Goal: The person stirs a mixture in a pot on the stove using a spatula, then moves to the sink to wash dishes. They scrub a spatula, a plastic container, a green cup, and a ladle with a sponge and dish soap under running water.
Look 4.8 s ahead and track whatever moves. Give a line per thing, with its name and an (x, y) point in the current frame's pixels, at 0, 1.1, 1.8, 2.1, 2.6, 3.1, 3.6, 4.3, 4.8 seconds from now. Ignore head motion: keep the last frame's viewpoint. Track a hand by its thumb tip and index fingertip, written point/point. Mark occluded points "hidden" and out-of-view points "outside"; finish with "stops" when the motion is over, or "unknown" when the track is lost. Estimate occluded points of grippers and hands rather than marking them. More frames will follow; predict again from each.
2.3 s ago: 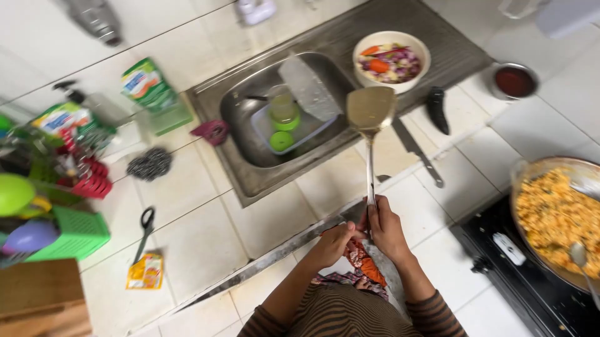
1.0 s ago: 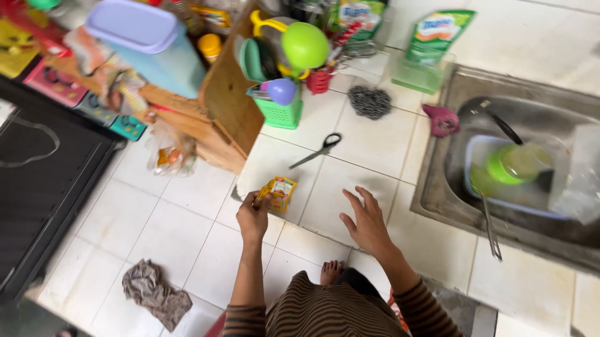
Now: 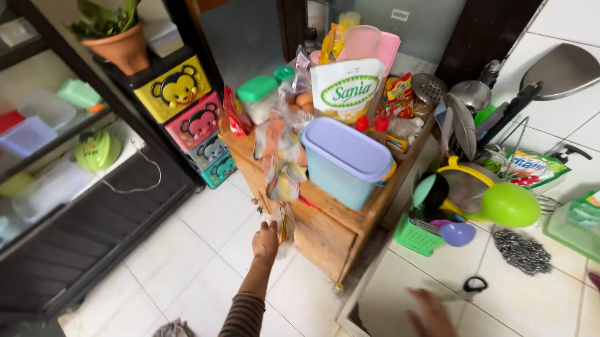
black-handled scissors: (464, 291) (354, 248) (331, 193) (338, 196) (346, 203) hidden hidden hidden hidden
left hand: (270, 233)/(273, 224) (285, 249)/(289, 239) (287, 257)/(292, 246) (290, 260)/(295, 249) (312, 262)/(318, 251) (421, 307)/(430, 301) outside outside outside
right hand: (407, 310)/(409, 287) (361, 263)/(358, 244) (330, 210)/(326, 197) (345, 210)/(329, 192) (339, 221)/(342, 204) outside outside outside outside

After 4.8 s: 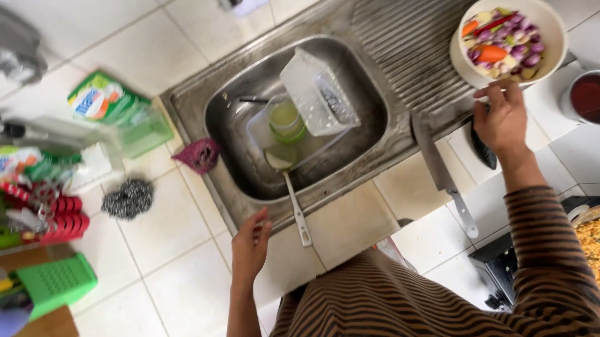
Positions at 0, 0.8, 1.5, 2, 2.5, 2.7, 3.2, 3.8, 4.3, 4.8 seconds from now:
metal spatula: (290, 189) (269, 180) (266, 178) (275, 176) stops
clear plastic container: (319, 92) (319, 92) (399, 63) (407, 32) stops
black stone pestle: (483, 148) (483, 148) (483, 148) (482, 128) (326, 130) (312, 127) stops
large kitchen knife: (442, 174) (442, 174) (442, 174) (442, 174) (442, 174) (442, 174) (436, 171) (484, 139) stops
left hand: (268, 225)/(265, 210) (282, 209)/(270, 194) (272, 201)/(262, 195) (260, 218)/(252, 204) (252, 234)/(250, 219) (249, 236)/(248, 221) (329, 201)/(329, 185) (323, 212)/(323, 197) (321, 218)/(323, 203) (362, 241)/(363, 226)
right hand: (482, 104)/(480, 94) (345, 179)/(346, 163) (382, 105)/(385, 97) (470, 142)/(489, 144) (327, 147)/(334, 134) (327, 152)/(330, 131) (449, 201)/(455, 194) (450, 175)/(464, 163) outside outside

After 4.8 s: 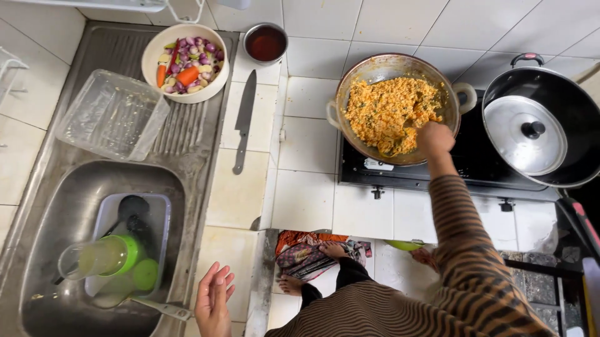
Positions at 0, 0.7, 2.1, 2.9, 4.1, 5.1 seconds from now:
metal spoon: (418, 128) (394, 120) (407, 123) (421, 145) (357, 136) (389, 103)
left hand: (220, 279)/(218, 265) (304, 227)/(297, 218) (327, 201)/(318, 194) (324, 203)/(315, 196) (323, 215)/(312, 207) (316, 214)/(307, 206)
right hand: (418, 126)/(430, 134) (406, 114)/(402, 121) (415, 121)/(428, 132) (445, 137)/(450, 146) (379, 145)/(371, 140) (403, 98)/(401, 102)

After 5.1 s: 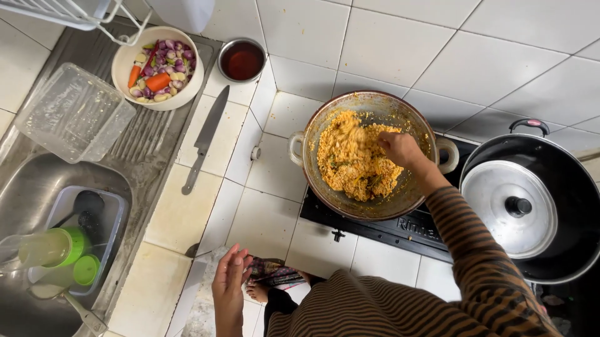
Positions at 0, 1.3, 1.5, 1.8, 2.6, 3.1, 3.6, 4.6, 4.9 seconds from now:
metal spoon: (367, 140) (396, 119) (394, 116) (352, 131) (378, 156) (367, 135) (363, 150) (354, 143) (357, 139)
left hand: (239, 260)/(238, 246) (232, 257)/(232, 245) (236, 253)/(235, 240) (246, 249)/(245, 237) (249, 251)/(248, 237) stops
right hand: (379, 141)/(378, 144) (429, 109)/(424, 119) (415, 115)/(410, 127) (359, 129)/(355, 134) (396, 152)/(401, 168) (390, 143)/(385, 154) (388, 160)/(378, 150) (377, 152)/(369, 153) (376, 147)/(368, 141)

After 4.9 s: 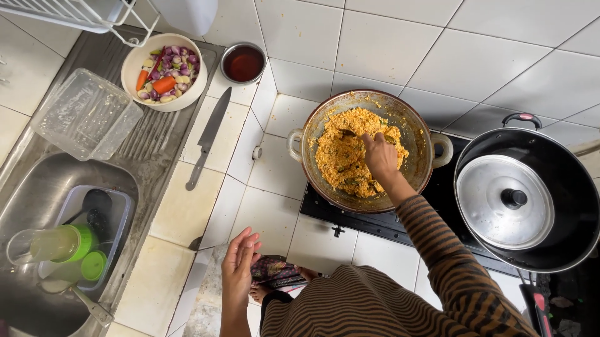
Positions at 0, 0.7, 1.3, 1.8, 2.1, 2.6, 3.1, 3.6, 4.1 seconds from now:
metal spoon: (353, 135) (393, 119) (378, 137) (362, 163) (387, 179) (384, 198) hidden hidden hidden
left hand: (249, 242)/(250, 230) (243, 249)/(244, 236) (244, 247)/(244, 234) (244, 252)/(244, 238) (234, 269)/(236, 253) (192, 312)/(195, 294) outside outside outside
right hand: (373, 143)/(365, 138) (402, 113)/(399, 114) (404, 144)/(402, 153) (387, 170)/(381, 167) (410, 189)/(408, 189) (292, 219)/(289, 195) (138, 312)/(122, 296) outside/(61, 335) outside

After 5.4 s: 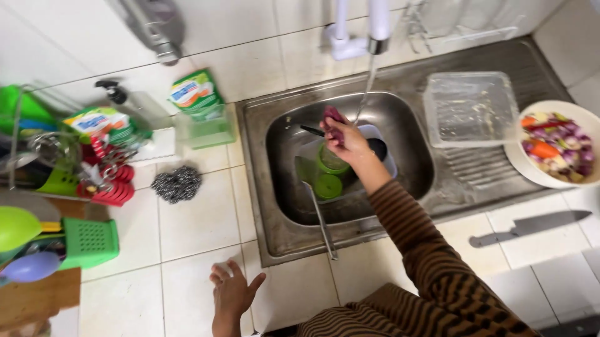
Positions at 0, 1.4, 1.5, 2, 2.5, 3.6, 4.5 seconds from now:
pink mesh sponge: (334, 124) hidden hidden (209, 207) (225, 199) (215, 193) (226, 199)
translucent green soap tub: (208, 128) (219, 140) (221, 153) (222, 214) (220, 197) stops
left hand: (262, 274)/(228, 261) (273, 266)/(233, 261) (272, 266)/(235, 260) (278, 273)/(232, 256) stops
right hand: (326, 121)/(328, 110) (226, 170)/(232, 157) (226, 192)/(233, 180) (208, 216)/(201, 201) (235, 210)/(229, 199) (212, 199)/(221, 198) (360, 91)/(366, 87)

